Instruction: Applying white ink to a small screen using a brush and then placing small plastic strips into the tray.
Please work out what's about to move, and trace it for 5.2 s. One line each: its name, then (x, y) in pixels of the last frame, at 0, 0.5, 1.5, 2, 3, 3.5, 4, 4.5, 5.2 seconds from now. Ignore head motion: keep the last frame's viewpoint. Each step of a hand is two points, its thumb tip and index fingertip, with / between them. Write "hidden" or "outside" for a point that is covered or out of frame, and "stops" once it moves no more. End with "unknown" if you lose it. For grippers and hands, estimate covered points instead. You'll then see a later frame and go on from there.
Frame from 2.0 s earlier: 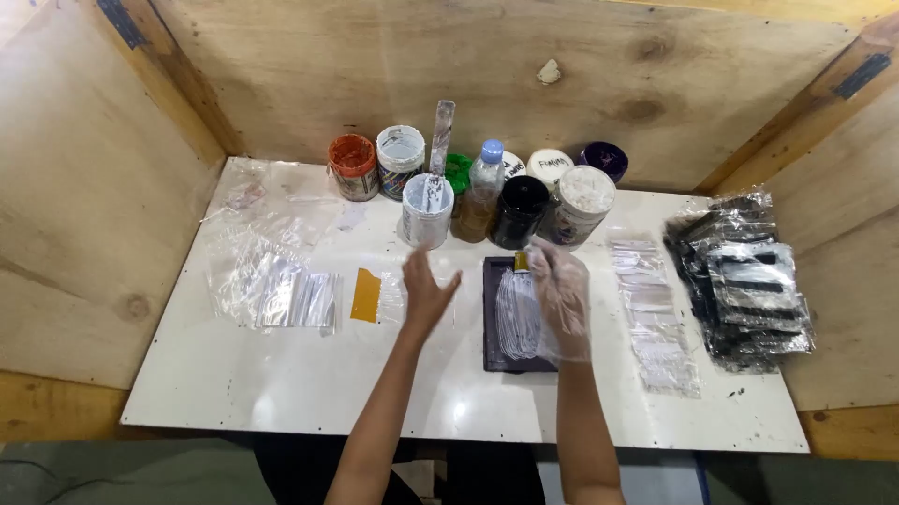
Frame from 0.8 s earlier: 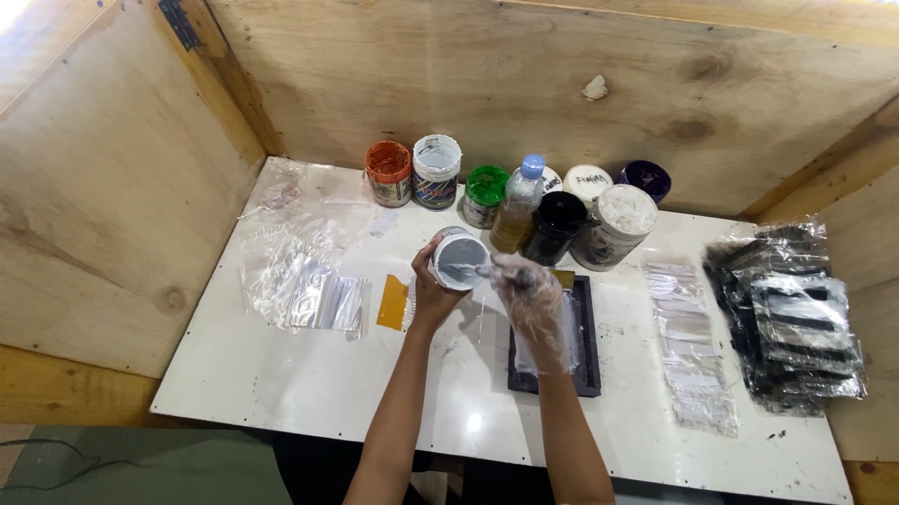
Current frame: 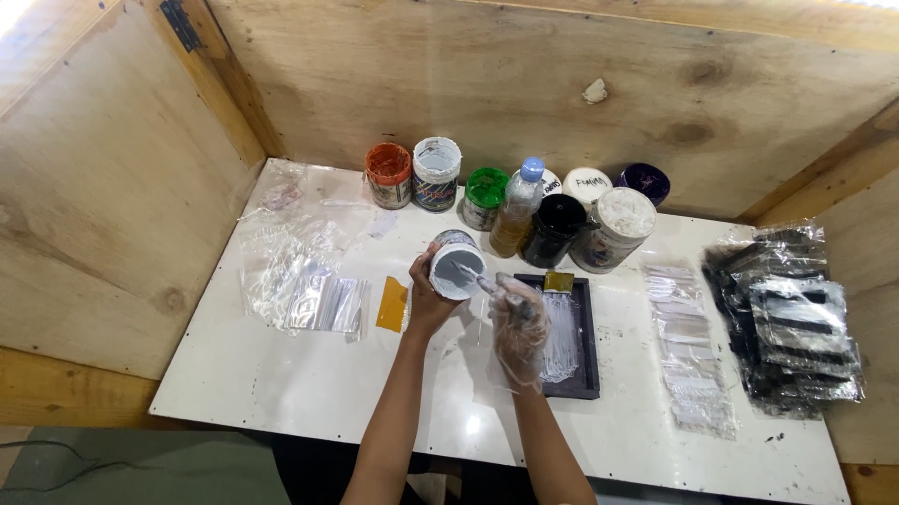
white ink jar: (455, 267) (457, 267) (465, 257) (463, 260) (465, 241) (460, 230) stops
long metal spatula: (494, 292) (501, 300) (512, 297) (510, 302) (564, 291) (649, 317) (646, 330) (641, 339) (621, 342)
left hand: (474, 290)/(429, 257) (474, 290)/(431, 258) (479, 281)/(436, 240) (479, 284)/(434, 245) (481, 271)/(436, 224) (480, 256)/(426, 211) (473, 281)/(413, 255) (460, 286)/(417, 269) (453, 286)/(413, 270)
right hand: (495, 296)/(501, 287) (509, 309)/(514, 299) (529, 325)/(535, 312) (516, 324)/(523, 313) (635, 330)/(629, 313) (725, 343)/(705, 338) (709, 362)/(704, 356) (696, 362)/(694, 354) (645, 366)/(648, 342)

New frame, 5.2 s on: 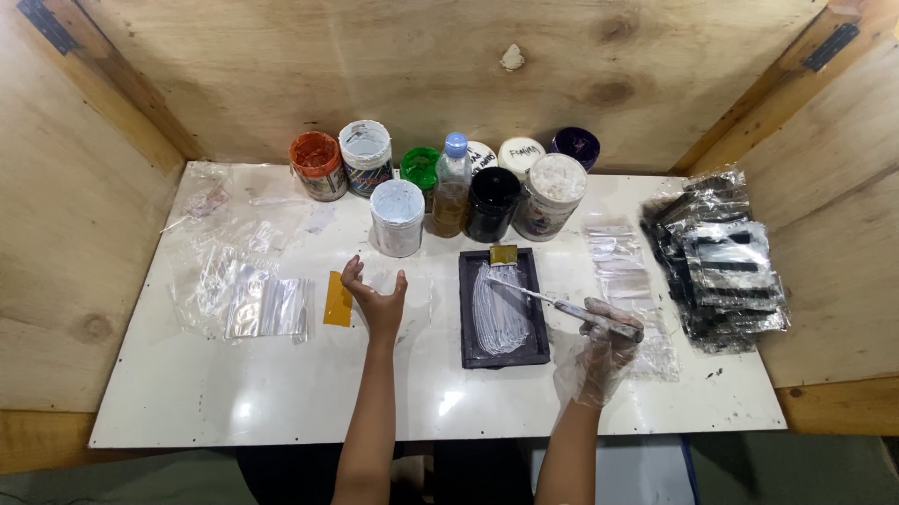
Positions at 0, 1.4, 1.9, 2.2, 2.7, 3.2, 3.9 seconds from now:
long metal spatula: (565, 306) (580, 315) (498, 232) (430, 214) (398, 175) (387, 162) (381, 152)
small yellow squeegee: (503, 255) (503, 255) (503, 255) (503, 255) (503, 255) (503, 255) (470, 238)
left hand: (401, 272)/(356, 261) (376, 301)/(329, 289) (365, 324)/(318, 313) (356, 327)/(308, 317) (360, 328)/(313, 318) (365, 325)/(323, 312) (428, 317)/(411, 292)
right hand: (590, 325)/(593, 301) (637, 304)/(628, 309) (548, 215)/(546, 217) (431, 192)/(445, 198) (378, 151)/(407, 141) (388, 155)/(404, 139) (462, 238)/(454, 219)

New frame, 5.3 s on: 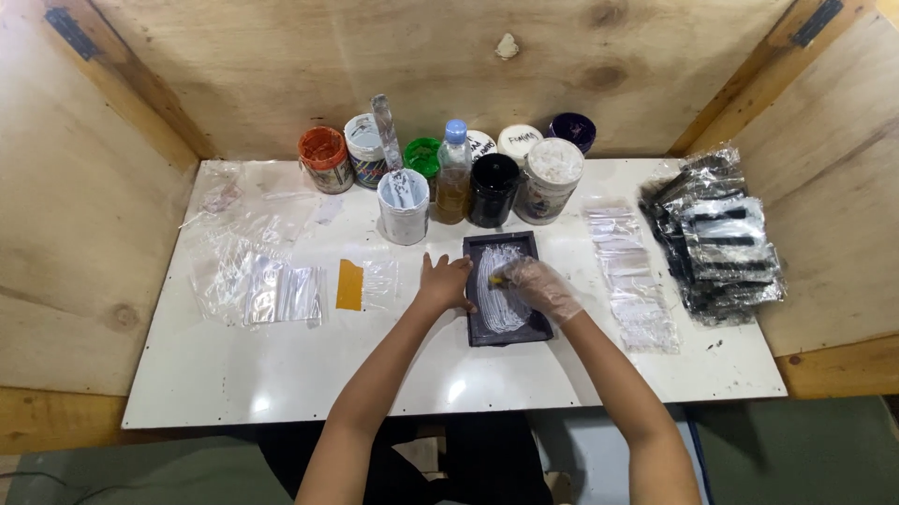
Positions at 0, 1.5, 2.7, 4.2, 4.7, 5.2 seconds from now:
small yellow squeegee: (497, 281) (515, 304) (504, 320) (499, 242) stops
left hand: (474, 311)/(470, 267) (477, 313)/(473, 268) (474, 310)/(471, 267) (470, 312)/(470, 268) (474, 313)/(468, 258) (456, 299)/(445, 273)
right hand: (501, 287)/(497, 287) (528, 305)/(509, 303) (517, 325)/(507, 318) (520, 242)/(528, 228) (534, 304)/(545, 296) (547, 302)/(551, 297)

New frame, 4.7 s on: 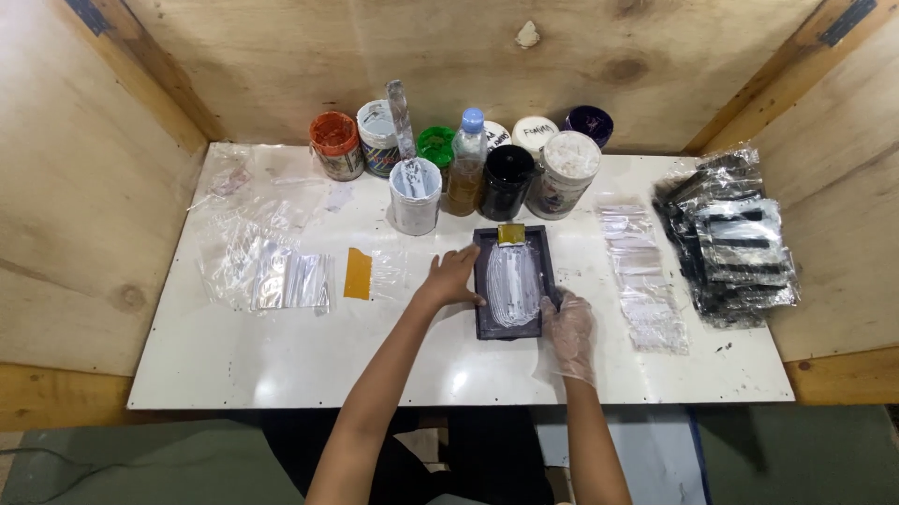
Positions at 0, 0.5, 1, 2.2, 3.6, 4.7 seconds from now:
dark screen printing frame: (514, 282) (519, 283) (561, 274) (475, 282) (465, 277) (461, 273)
small yellow squeegee: (511, 234) (515, 234) (569, 222) (475, 233) (462, 229) (463, 240)
left hand: (481, 305)/(477, 251) (464, 291)/(453, 264) (461, 288)/(450, 261) (402, 287)/(392, 265) (397, 288)/(394, 263) (433, 295)/(434, 255)
right hand: (541, 299)/(553, 291) (554, 297)/(558, 293) (595, 299)/(597, 296) (509, 297)/(514, 293) (495, 291)/(506, 284) (464, 237)/(481, 232)

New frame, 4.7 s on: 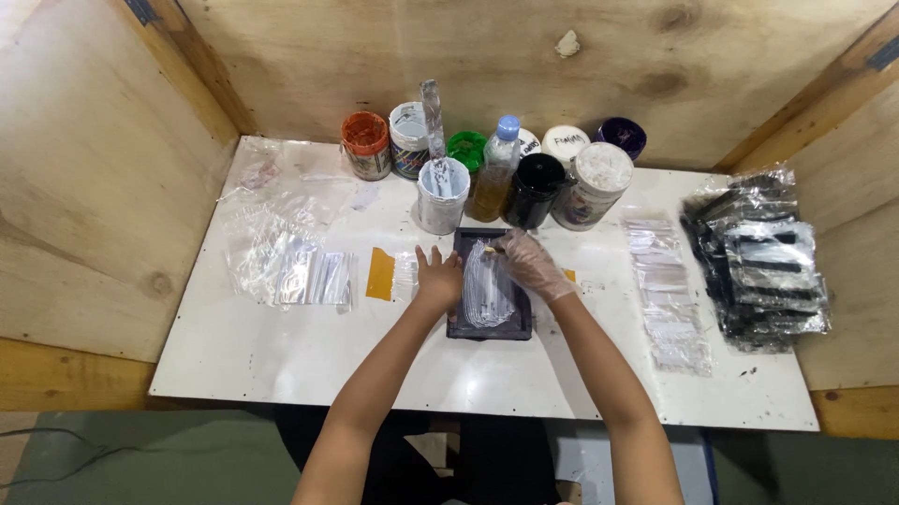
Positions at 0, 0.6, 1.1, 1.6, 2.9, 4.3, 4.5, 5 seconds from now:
dark screen printing frame: (490, 283) (490, 283) (490, 283) (490, 283) (490, 283) (496, 287) (496, 285) (551, 284)
small yellow squeegee: (492, 248) (483, 302) (486, 259) (488, 317) (487, 232) (499, 236) (500, 233) (568, 231)
left hand: (458, 302)/(460, 262) (462, 280)/(458, 259) (458, 281)/(456, 258) (461, 280)/(457, 259) (458, 279)/(456, 259) (449, 292)/(446, 268) stops
right hand: (492, 246)/(509, 242) (483, 324)/(488, 320) (489, 272)/(488, 264) (503, 326)/(500, 320) (496, 274)/(492, 260) (530, 317)/(533, 328) (530, 318)/(534, 328) (582, 323)/(584, 336)

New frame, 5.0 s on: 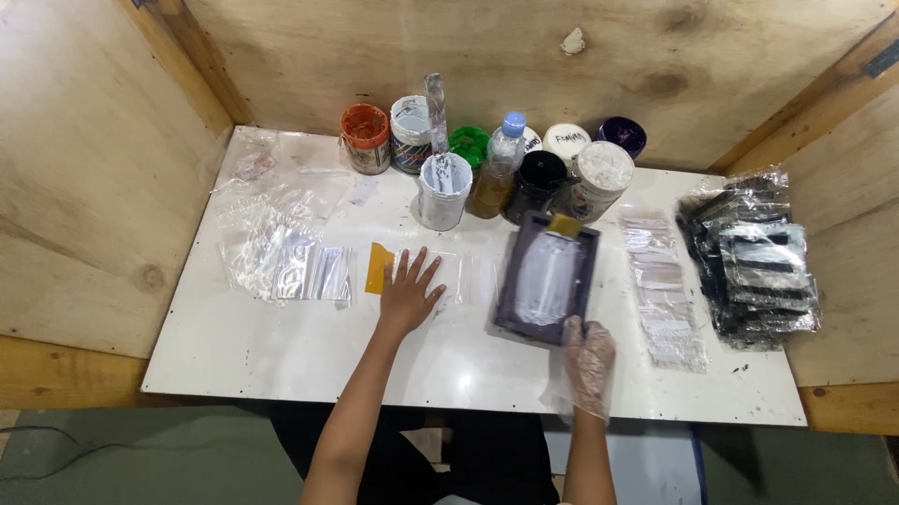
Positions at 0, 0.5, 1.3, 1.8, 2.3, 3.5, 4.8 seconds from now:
dark screen printing frame: (546, 279) (609, 280) (622, 269) (620, 272) (593, 281) (445, 275) (442, 278)
small yellow squeegee: (565, 226) (638, 231) (655, 227) (653, 226) (622, 231) (451, 223) (446, 228)
left hand: (443, 285)/(438, 261) (459, 292)/(456, 268) (536, 309)/(534, 307) (540, 309)/(540, 305) (494, 291)/(492, 277) (400, 277)/(400, 265) (409, 316)/(413, 256)
right hand: (578, 318)/(579, 330) (629, 326)/(628, 338) (641, 317)/(637, 329) (641, 320)/(639, 332) (621, 327)/(614, 341) (478, 303)/(484, 315) (444, 238)/(457, 221)

